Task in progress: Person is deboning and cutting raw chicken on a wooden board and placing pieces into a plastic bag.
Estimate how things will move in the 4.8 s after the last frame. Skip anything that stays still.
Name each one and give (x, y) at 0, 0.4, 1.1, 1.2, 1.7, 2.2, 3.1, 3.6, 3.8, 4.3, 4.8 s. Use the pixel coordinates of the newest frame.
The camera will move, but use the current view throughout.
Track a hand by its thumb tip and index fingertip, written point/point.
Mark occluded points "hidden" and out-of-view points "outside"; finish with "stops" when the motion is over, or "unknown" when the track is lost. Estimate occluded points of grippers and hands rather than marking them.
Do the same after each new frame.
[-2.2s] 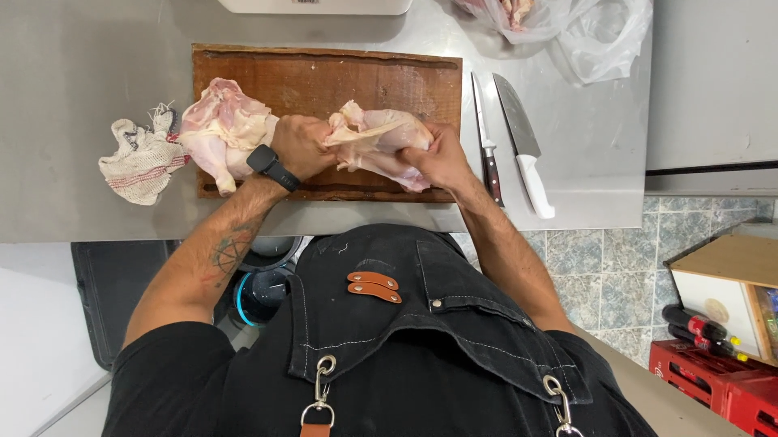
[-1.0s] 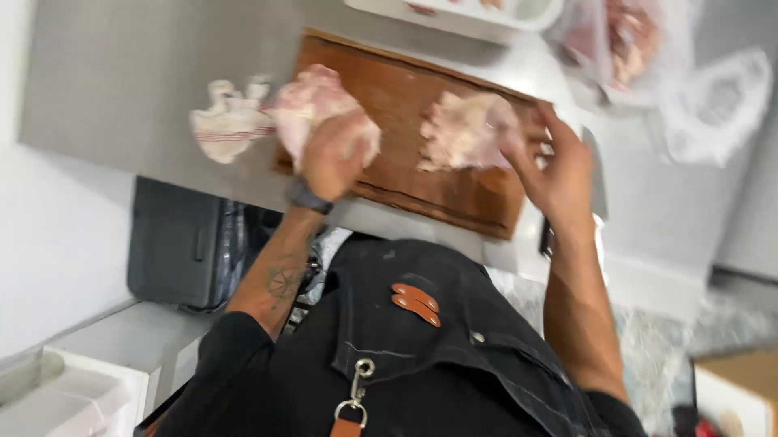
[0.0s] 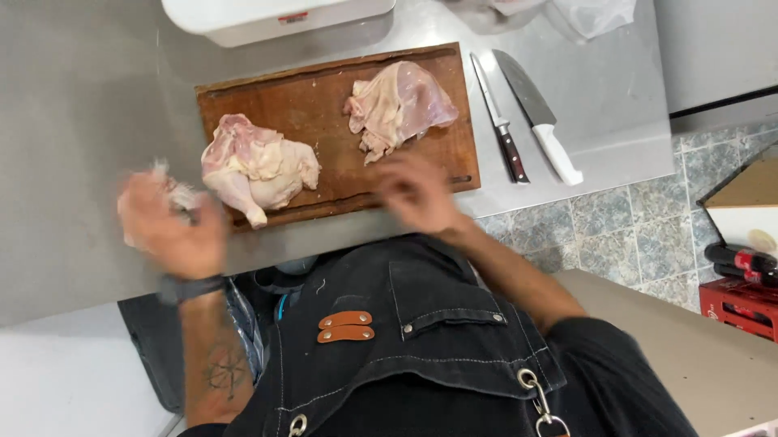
raw chicken leg quarter: (406, 106) (431, 89) (444, 107) (438, 112) (430, 122) (428, 114) (398, 105) (410, 78) (424, 77) (419, 83) (424, 86)
thin boning knife with dark handle: (500, 121) (508, 112) (456, 177) (453, 179) (467, 242) (509, 128) (497, 106) (497, 106) (497, 106) (511, 127) (460, 189)
piece of chicken skin: (374, 115) (392, 84) (406, 121) (401, 124) (386, 135) (385, 118) (354, 136) (335, 135) (328, 125) (356, 156) (278, 150)
left hand: (203, 198)/(165, 177) (412, 117)/(412, 110) (426, 166)/(424, 156) (422, 167)/(422, 157) (378, 165)/(376, 153) (372, 134)/(368, 129) (321, 168)/(311, 160) (324, 170)/(305, 127) (368, 132)/(355, 93) (363, 161)/(349, 161) (306, 149)/(287, 142)
right hand: (386, 188)/(373, 171) (509, 161)/(517, 124) (464, 219)/(457, 188) (458, 222)/(452, 186) (477, 274)/(471, 242) (498, 155)/(512, 129) (418, 121)/(415, 92) (432, 106)/(418, 43) (474, 113)/(481, 76) (499, 167)/(506, 126) (484, 211)/(457, 184)

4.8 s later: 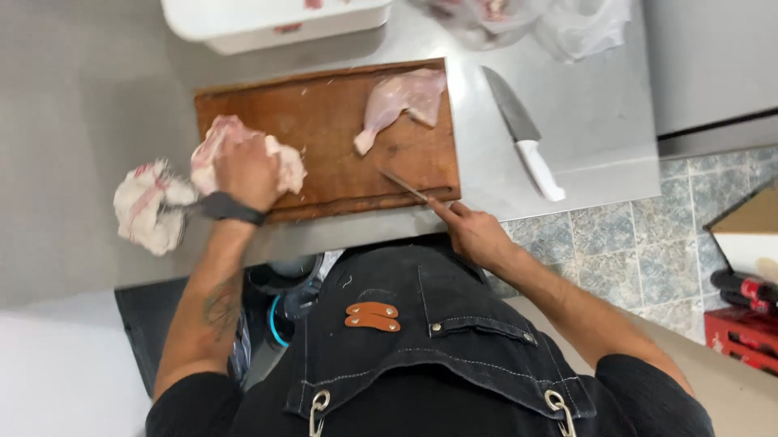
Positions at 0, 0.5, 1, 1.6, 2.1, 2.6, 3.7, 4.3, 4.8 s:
raw chicken leg quarter: (404, 101) (404, 101) (405, 101) (359, 119) (375, 135) (377, 132) (379, 137) (394, 143) (394, 142)
thin boning knife with dark handle: (430, 202) (506, 192) (520, 150) (488, 149) (446, 136) (385, 100) (412, 126) (421, 171) (444, 207)
piece of chicken skin: (258, 155) outside outside hidden hidden hidden hidden hidden hidden
left hand: (286, 156)/(268, 149) outside (408, 102)/(398, 84) (377, 123)/(347, 68) (354, 137)/(356, 108) (361, 147)/(351, 106) (377, 153)/(363, 105) (388, 163)/(407, 118) (383, 159)/(404, 108)
right hand: (455, 224)/(429, 197) (513, 220)/(503, 189) (525, 178)/(522, 151) (490, 169)/(492, 145) (471, 149)/(442, 130) (417, 97)/(379, 96) (444, 132)/(423, 124) (439, 210)/(424, 168) (464, 237)/(447, 197)

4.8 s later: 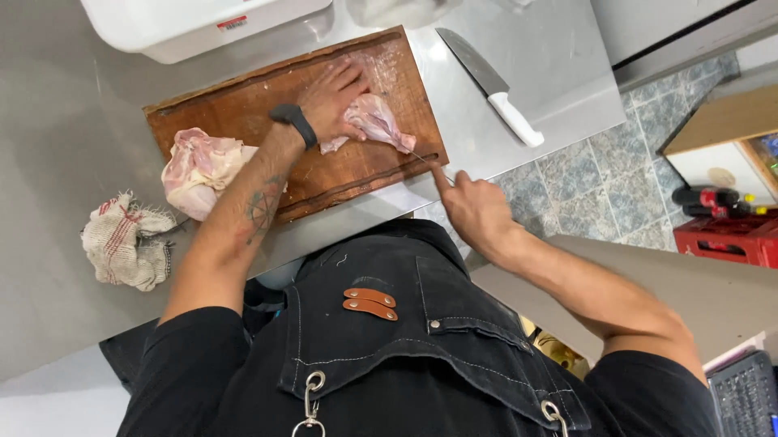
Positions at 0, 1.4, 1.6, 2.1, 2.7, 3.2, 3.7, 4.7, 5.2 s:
thin boning knife with dark handle: (438, 170) (432, 150) (421, 142) (418, 141) (434, 178) (412, 140) (424, 147) (417, 149) (388, 124)
left hand: (363, 139)/(373, 82) (366, 135)/(360, 123) (366, 132)/(368, 121) (366, 134)/(365, 126) (376, 118)/(378, 112) (378, 120)/(383, 105) (378, 127)/(384, 108) (378, 102)/(368, 87) (368, 98)/(362, 97)
right hand: (463, 195)/(437, 161) (457, 168)/(433, 144) (446, 165)/(421, 142) (441, 164)/(420, 142) (468, 209)/(440, 173) (437, 176)/(413, 131) (454, 168)/(409, 135) (422, 188)/(419, 150) (401, 169)/(394, 123)

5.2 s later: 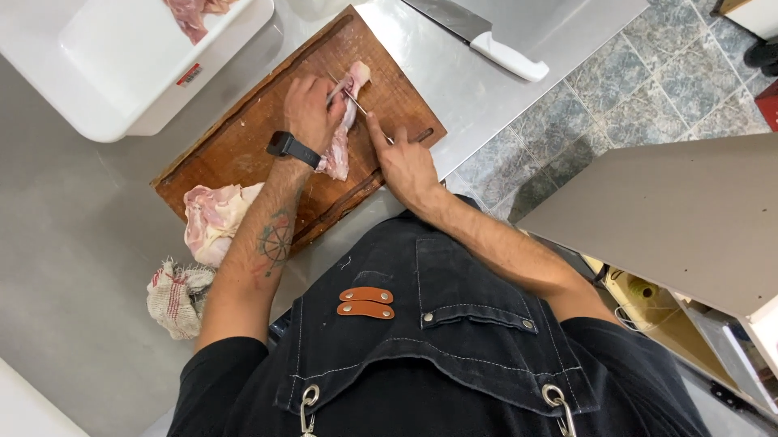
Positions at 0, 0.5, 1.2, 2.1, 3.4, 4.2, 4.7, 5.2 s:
raw chicken leg quarter: (342, 125) (342, 126) (340, 128) (341, 130) (340, 125) (325, 143) (308, 150) (298, 150)
thin boning knife with dark handle: (368, 117) (408, 125) (397, 142) (386, 133) (439, 139) (376, 96) (362, 141) (341, 151)
small chicken knuckle piece: hidden hidden hidden hidden (389, 107) (352, 80) stops
left hand: (340, 96)/(334, 98) (337, 97)/(332, 96) (335, 97)/(331, 96) (337, 100)/(332, 97) (334, 105)/(327, 102) (312, 120)/(302, 120) (286, 116)/(286, 121) (271, 114)/(274, 122)
right hand: (397, 156)/(373, 114) (432, 163)/(409, 124) (418, 170)/(398, 144) (408, 167)/(386, 134) (463, 161)/(443, 139) (421, 128)/(383, 98) (375, 148)/(349, 129) (345, 157)/(315, 142)

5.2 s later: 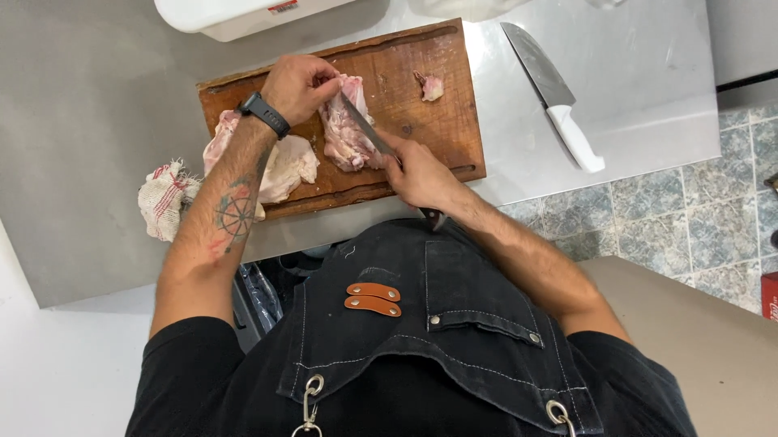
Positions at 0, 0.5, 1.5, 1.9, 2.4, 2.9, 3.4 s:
thin boning knife with dark handle: (388, 151) (413, 148) (404, 126) (393, 121) (369, 85) (429, 114) (382, 158)
left hand: (341, 81)/(340, 89) (329, 91)/(330, 89) (336, 106)/(301, 85) (337, 102)/(303, 101) (345, 107)/(316, 96) (330, 92)/(330, 93) (322, 97)/(321, 96)
right hand: (389, 158)/(369, 130) (424, 167)/(406, 141) (426, 146)/(405, 131) (414, 137)/(392, 124) (381, 102)/(364, 88) (447, 128)/(422, 86) (388, 159)/(353, 129)

